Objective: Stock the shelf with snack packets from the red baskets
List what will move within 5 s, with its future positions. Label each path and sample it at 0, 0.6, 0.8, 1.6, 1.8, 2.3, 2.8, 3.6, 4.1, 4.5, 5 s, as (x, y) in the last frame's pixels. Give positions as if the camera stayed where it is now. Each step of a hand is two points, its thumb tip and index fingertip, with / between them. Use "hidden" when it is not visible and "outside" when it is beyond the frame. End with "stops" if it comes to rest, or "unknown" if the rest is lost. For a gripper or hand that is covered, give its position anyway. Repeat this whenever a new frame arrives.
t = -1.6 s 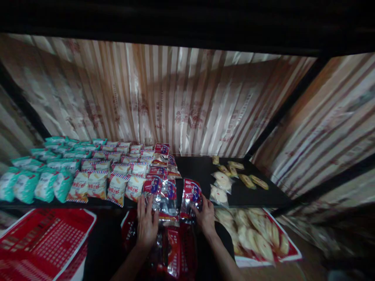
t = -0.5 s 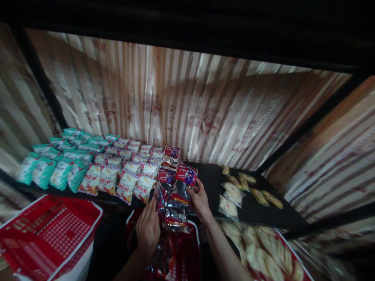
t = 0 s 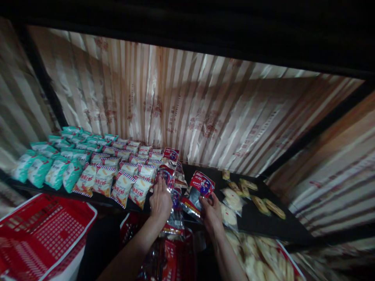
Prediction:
red and silver foil snack packet: (197, 194) (186, 191) (175, 183) (163, 180) (161, 186) stops
red and silver foil snack packet: (175, 215) (175, 215) (175, 215) (175, 215) (175, 215) (174, 213) (174, 212) (174, 212) (176, 216) (181, 216) (172, 207)
left hand: (163, 192)/(164, 180) (166, 181)/(164, 175) (162, 187)/(164, 177) (165, 201)/(166, 190) (164, 206)/(167, 195) (174, 257)/(182, 250) (175, 254)/(180, 247) (158, 241)/(165, 235) (153, 236)/(161, 228) (154, 231)/(161, 223) (153, 228)/(158, 221)
right hand: (200, 195)/(209, 190) (191, 192)/(198, 186) (179, 185)/(187, 176) (172, 184)/(174, 178) (190, 197)/(191, 192) (187, 222)/(184, 219) (190, 220)/(186, 217) (185, 222)/(182, 223) (185, 218)/(182, 220) (191, 221)/(186, 219) (179, 208)/(177, 212)

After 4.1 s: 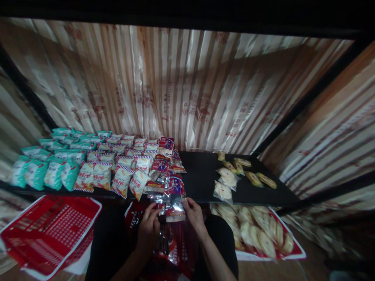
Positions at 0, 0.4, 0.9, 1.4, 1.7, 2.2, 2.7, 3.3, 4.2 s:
red and silver foil snack packet: (175, 198) (180, 198) (170, 191) (169, 188) (170, 186) stops
red and silver foil snack packet: (177, 162) (177, 162) (177, 162) (177, 162) (177, 162) (177, 162) (182, 162) (193, 161) (169, 174)
left hand: (154, 217)/(162, 210) (155, 213)/(161, 206) (154, 211)/(159, 204) (159, 205)/(162, 192) (165, 193)/(165, 180) (166, 193)/(165, 179) (167, 193)/(166, 179) (165, 197)/(163, 182) (164, 183)/(161, 177)
right hand: (182, 199)/(181, 201) (189, 200)/(184, 199) (177, 190)/(175, 195) (175, 187)/(175, 183) (175, 186)/(174, 181) (185, 175)/(186, 173) (194, 167)/(196, 164) (206, 170)/(209, 166) (182, 177)/(186, 173)

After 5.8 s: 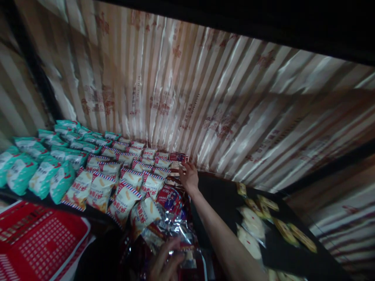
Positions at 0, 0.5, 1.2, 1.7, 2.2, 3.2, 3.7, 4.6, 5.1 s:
red and silver foil snack packet: (183, 226) (183, 226) (177, 221) (181, 218) (178, 219) stops
right hand: (182, 169)/(181, 164) (203, 242)/(207, 227) (185, 243)/(190, 226) (163, 252)/(164, 231) outside unknown

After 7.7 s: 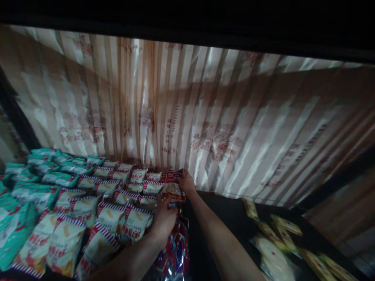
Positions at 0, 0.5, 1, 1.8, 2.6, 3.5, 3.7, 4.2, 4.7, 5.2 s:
red and silver foil snack packet: (176, 258) (176, 258) (176, 258) (176, 258) (176, 258) (170, 271) (170, 272) (170, 259) (172, 250) (176, 237)
right hand: (180, 178)/(182, 169) (173, 179)/(175, 174) (170, 189)/(169, 185) (190, 209)/(187, 203) outside outside outside outside/(183, 267) outside/(161, 252) (148, 258)/(154, 236)

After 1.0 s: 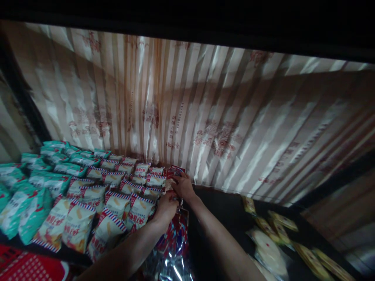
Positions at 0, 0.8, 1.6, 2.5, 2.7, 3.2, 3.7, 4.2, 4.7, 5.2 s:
red and silver foil snack packet: (154, 234) (154, 234) (154, 234) (154, 234) (154, 234) (154, 234) (152, 235) (150, 239) (151, 240) (151, 247)
red and silver foil snack packet: (175, 250) (175, 250) (175, 250) (170, 254) (170, 255) (171, 244) (173, 235) (177, 225) (177, 227) (176, 246)
right hand: (172, 182)/(171, 179) (190, 200)/(188, 195) outside outside/(179, 266) outside/(190, 264) (176, 274)/(182, 250) (160, 265)/(164, 235) (152, 240)/(157, 223) (153, 234)/(159, 218) (173, 265)/(177, 239)

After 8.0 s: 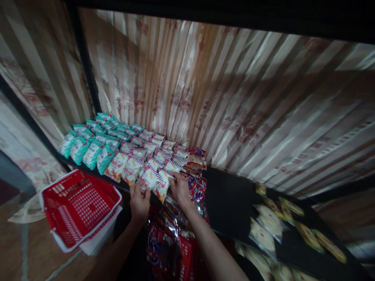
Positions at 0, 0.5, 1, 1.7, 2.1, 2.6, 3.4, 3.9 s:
red and silver foil snack packet: (198, 200) (198, 200) (198, 200) (198, 200) (198, 200) (198, 200) (191, 205) (191, 195)
left hand: (147, 188)/(145, 183) (149, 186)/(143, 183) (147, 186)/(148, 184) (147, 187)/(146, 181) (146, 189)/(144, 185) (159, 211)/(160, 208) (168, 225)/(169, 218) (180, 223)/(182, 207)
right hand: (171, 179)/(169, 174) (170, 177)/(170, 169) (169, 179)/(174, 170) (168, 180)/(171, 171) (177, 187)/(180, 177) (207, 227)/(212, 216) (197, 215)/(201, 201) (191, 196)/(193, 186)

